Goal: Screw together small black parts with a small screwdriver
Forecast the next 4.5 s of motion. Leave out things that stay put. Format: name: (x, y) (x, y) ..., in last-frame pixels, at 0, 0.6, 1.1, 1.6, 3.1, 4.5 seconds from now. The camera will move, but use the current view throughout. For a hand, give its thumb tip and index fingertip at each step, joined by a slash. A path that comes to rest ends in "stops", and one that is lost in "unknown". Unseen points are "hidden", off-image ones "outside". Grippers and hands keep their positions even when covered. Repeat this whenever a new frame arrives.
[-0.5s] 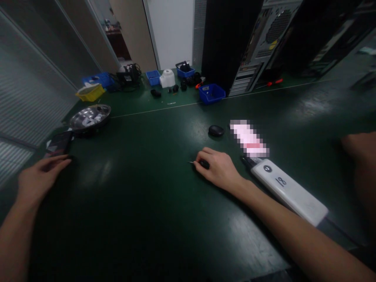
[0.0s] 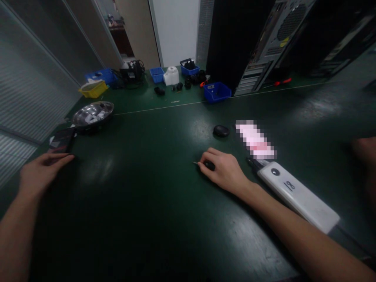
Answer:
small black plastic part: (73, 157) (69, 153) (168, 158) (181, 164) (186, 170) (189, 168)
left hand: (74, 159)/(66, 156) (69, 158)/(68, 152) (166, 156)/(172, 154) (181, 161)/(184, 160) (183, 173)/(190, 169) (188, 173)/(196, 166)
right hand: (201, 164)/(203, 166) (200, 164)/(202, 166) (200, 164)/(202, 166) (198, 164)/(201, 166) (195, 171)/(196, 170) (203, 159)/(206, 161)

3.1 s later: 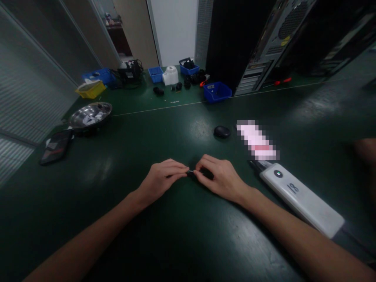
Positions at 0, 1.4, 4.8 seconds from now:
small black-handled screwdriver: (204, 172) (212, 164) (193, 173)
small black plastic part: (187, 173) (190, 171) (71, 163)
left hand: (184, 176)/(192, 172) (190, 176)/(197, 169) (68, 164)/(68, 162)
right hand: (197, 174)/(198, 173) (205, 162)/(208, 163) (186, 174)/(180, 158)

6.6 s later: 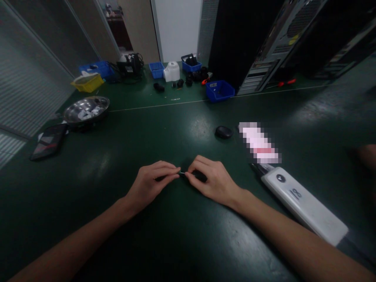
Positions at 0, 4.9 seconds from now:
small black-handled screwdriver: (197, 175) (202, 166)
small black plastic part: (179, 172) (94, 163)
left hand: (176, 178)/(183, 172) (101, 170)/(102, 162)
right hand: (188, 175)/(189, 176) (195, 164)/(197, 165)

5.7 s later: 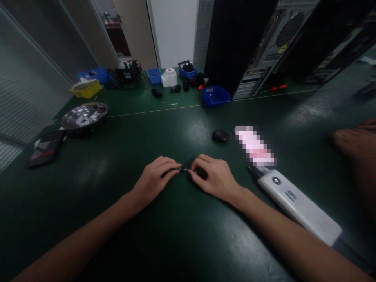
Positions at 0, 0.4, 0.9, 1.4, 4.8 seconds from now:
right hand: (192, 172)/(193, 171) (190, 175)/(191, 174) (189, 176)/(190, 175) (193, 171)/(194, 171) (197, 166)/(200, 168)

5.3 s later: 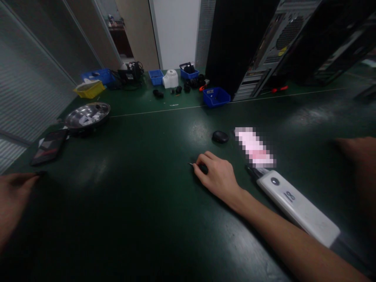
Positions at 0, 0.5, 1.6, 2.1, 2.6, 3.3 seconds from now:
small black plastic part: hidden (95, 160) (179, 168) (182, 171) stops
right hand: (196, 165)/(198, 167) (194, 167)/(197, 168) (193, 170)/(195, 171) (190, 173)/(192, 173) (190, 171)/(192, 172) (195, 167)/(197, 169)

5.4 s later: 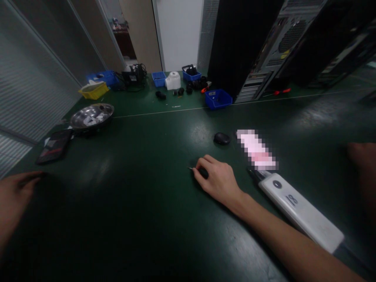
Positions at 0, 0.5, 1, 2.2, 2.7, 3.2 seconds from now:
small black-handled screwdriver: (202, 172) (202, 172) (202, 172) (200, 176) (198, 179) (201, 175)
small black plastic part: hidden hidden (101, 159) (183, 173) (184, 172) (186, 172)
right hand: (196, 170)/(199, 171) (196, 170)/(198, 171) (196, 169)/(199, 171) (192, 174)/(195, 175) (190, 176)/(192, 176) (193, 170)/(195, 172)

